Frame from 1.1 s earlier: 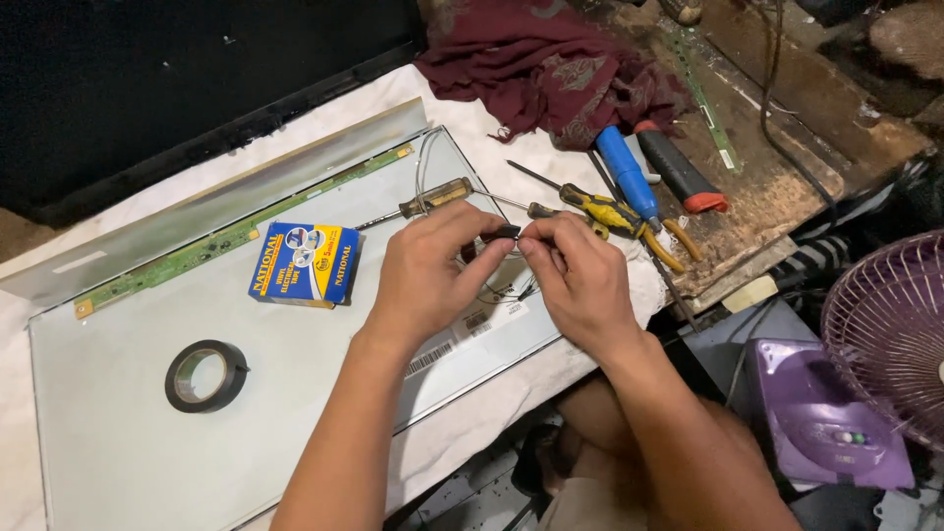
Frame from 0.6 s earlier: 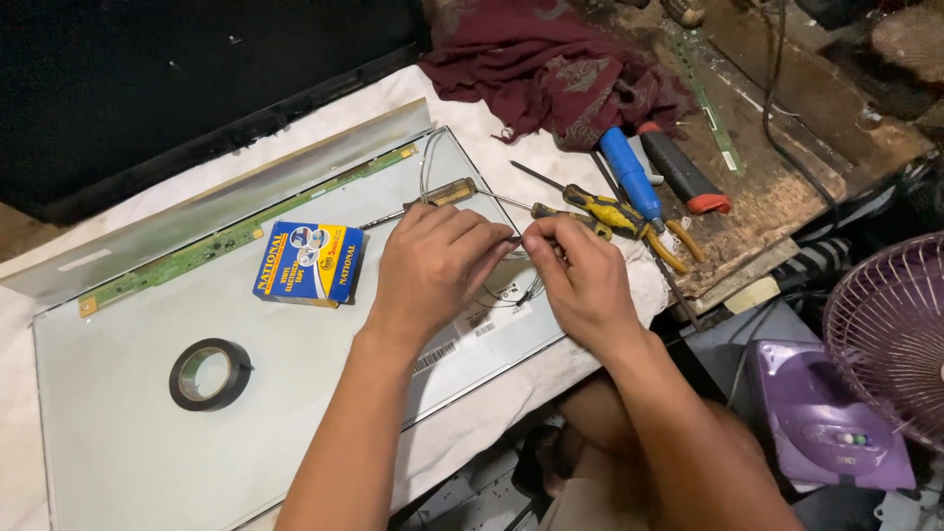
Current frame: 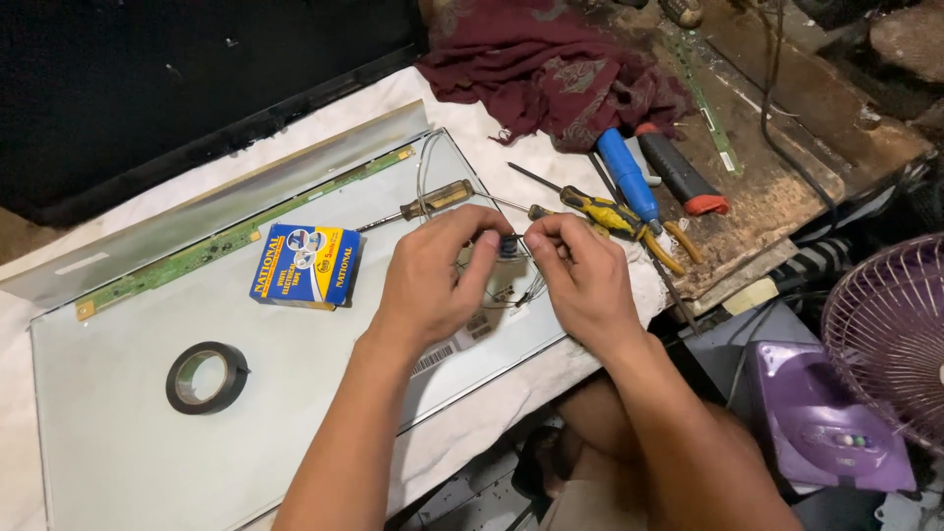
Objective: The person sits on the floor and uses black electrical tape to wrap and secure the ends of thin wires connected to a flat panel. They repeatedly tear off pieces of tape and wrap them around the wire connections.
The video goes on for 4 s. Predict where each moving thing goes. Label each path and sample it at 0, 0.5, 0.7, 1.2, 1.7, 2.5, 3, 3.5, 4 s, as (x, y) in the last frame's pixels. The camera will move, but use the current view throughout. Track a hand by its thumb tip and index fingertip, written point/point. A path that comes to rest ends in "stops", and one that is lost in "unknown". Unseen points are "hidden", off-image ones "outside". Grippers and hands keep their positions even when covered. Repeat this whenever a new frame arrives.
thin white wires: (521, 240) (517, 248) (515, 247) (516, 245) (521, 246) (536, 233) (540, 256) (550, 253) (539, 250)
piece of black electrical tape: (507, 243) (506, 248) (506, 246) (507, 241) (506, 239) hidden hidden (529, 252) (514, 253)
left hand: (492, 234)/(509, 232) (507, 254)/(503, 245) (503, 245)/(499, 246) (506, 250)/(498, 239) (502, 243)/(494, 245) (485, 226)/(500, 207) (512, 260)/(505, 220) (514, 250)/(520, 245) (498, 232)/(503, 230)
right hand: (535, 237)/(534, 239) (527, 237)/(527, 241) (523, 239)/(523, 243) (530, 235)/(530, 238) (538, 234)/(531, 222) (568, 239)/(579, 230) (578, 251)/(589, 242) (582, 253)/(583, 239) (569, 261)/(590, 255)

